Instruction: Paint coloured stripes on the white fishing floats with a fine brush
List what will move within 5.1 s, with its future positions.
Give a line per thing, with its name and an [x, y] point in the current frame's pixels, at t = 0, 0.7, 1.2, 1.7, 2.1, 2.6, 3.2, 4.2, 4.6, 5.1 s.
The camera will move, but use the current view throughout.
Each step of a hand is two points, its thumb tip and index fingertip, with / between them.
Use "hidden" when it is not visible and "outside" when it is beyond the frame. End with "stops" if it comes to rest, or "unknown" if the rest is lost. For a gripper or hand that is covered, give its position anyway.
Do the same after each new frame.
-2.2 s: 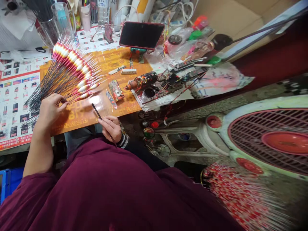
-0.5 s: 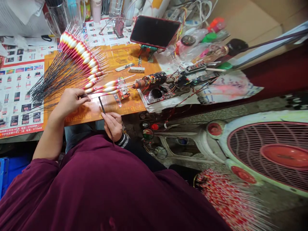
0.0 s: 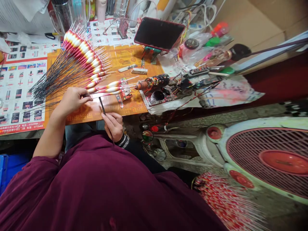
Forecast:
bunch of striped fishing floats: [103, 91] [105, 91] [105, 91] [105, 91] [89, 82] [80, 87] [96, 86] [103, 88] stops
left hand: [91, 99]/[91, 100] [92, 98]/[91, 100] [91, 98]/[92, 100] [91, 98]/[92, 100] [74, 90]/[75, 93] [67, 96]/[64, 98] [84, 95]/[82, 96] [90, 98]/[90, 99] stops

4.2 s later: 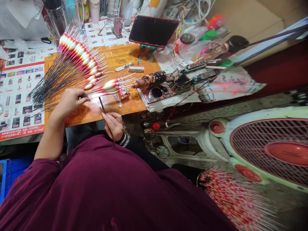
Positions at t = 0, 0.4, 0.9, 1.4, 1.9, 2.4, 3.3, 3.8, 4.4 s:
bunch of striped fishing floats: [101, 89] [101, 89] [101, 90] [88, 82] [80, 89] [93, 88] [102, 89] [102, 89] [96, 83]
left hand: [88, 99]/[88, 101] [88, 100]/[87, 101] [88, 99]/[88, 100] [76, 92]/[77, 95] [68, 96]/[65, 98] [81, 96]/[79, 97] [89, 98]/[88, 100] [89, 99]/[88, 100] [84, 94]/[84, 97]

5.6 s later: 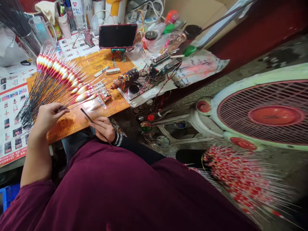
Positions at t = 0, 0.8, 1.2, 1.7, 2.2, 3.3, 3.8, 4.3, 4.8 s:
bunch of striped fishing floats: [77, 98] [86, 100] [85, 100] [84, 97] [68, 86] [78, 97] [85, 97] stops
left hand: [68, 111]/[67, 111] [75, 111]/[74, 113] [75, 111]/[75, 112] [73, 109]/[72, 112] [60, 102]/[59, 103] [70, 109]/[67, 111] [75, 110]/[72, 112] [75, 111]/[74, 112] [76, 110]/[75, 112]

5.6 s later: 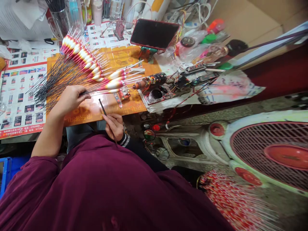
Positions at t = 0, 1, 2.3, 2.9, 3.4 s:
bunch of striped fishing floats: [103, 85] [82, 72] [102, 89] [107, 89] [107, 89]
left hand: [89, 96]/[86, 99] [73, 82]/[69, 84] [90, 98]/[86, 100] [94, 99]/[91, 100] [94, 99]/[92, 100]

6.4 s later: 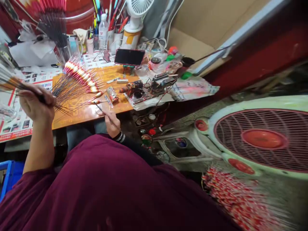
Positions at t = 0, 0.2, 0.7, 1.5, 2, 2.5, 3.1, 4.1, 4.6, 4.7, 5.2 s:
fine paintbrush: [107, 116] [111, 113] [114, 115] [115, 118] [116, 118] [116, 119] [114, 119] [115, 118] [115, 119] [116, 119] [115, 114]
bunch of striped fishing floats: [12, 81] [28, 63] [46, 48] outside outside outside outside outside outside outside hidden
left hand: outside/[34, 94] [41, 81]/[58, 91] [53, 75]/[70, 89] outside/[10, 92] outside outside outside outside outside outside [41, 104]/[38, 101]
right hand: [106, 116]/[102, 110] [111, 113]/[106, 108] [113, 112]/[107, 109] [113, 116]/[110, 114] [113, 116]/[109, 114] [113, 116]/[109, 115] [112, 116]/[109, 115] [112, 116]/[108, 114] [112, 116]/[109, 115] [112, 115]/[109, 114] [113, 113]/[108, 110]

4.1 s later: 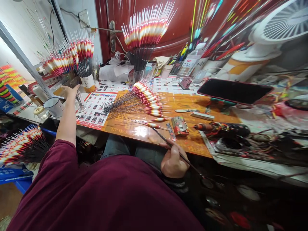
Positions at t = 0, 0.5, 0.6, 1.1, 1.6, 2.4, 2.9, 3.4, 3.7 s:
fine paintbrush: [176, 150] [177, 152] [178, 152] [179, 145] [190, 143] [181, 143] [180, 145] [170, 143] [161, 141]
single striped fishing float: [148, 124] [148, 124] [148, 124] [148, 124] [144, 111] [151, 115] [151, 115] [154, 118] [154, 118]
left hand: [79, 86]/[64, 85] [75, 88]/[69, 89] [75, 88]/[70, 89] [106, 104]/[105, 101] [135, 113]/[134, 114] [139, 115]/[138, 116] [141, 115]/[139, 116] [146, 118]/[146, 120] [147, 119]/[146, 121]
right hand: [174, 146]/[168, 141] [174, 145]/[168, 142] [175, 145]/[168, 141] [177, 143]/[170, 136] [186, 143]/[181, 134] [179, 146]/[174, 136] [175, 145]/[174, 136] [166, 147]/[165, 137] [157, 146]/[158, 136]

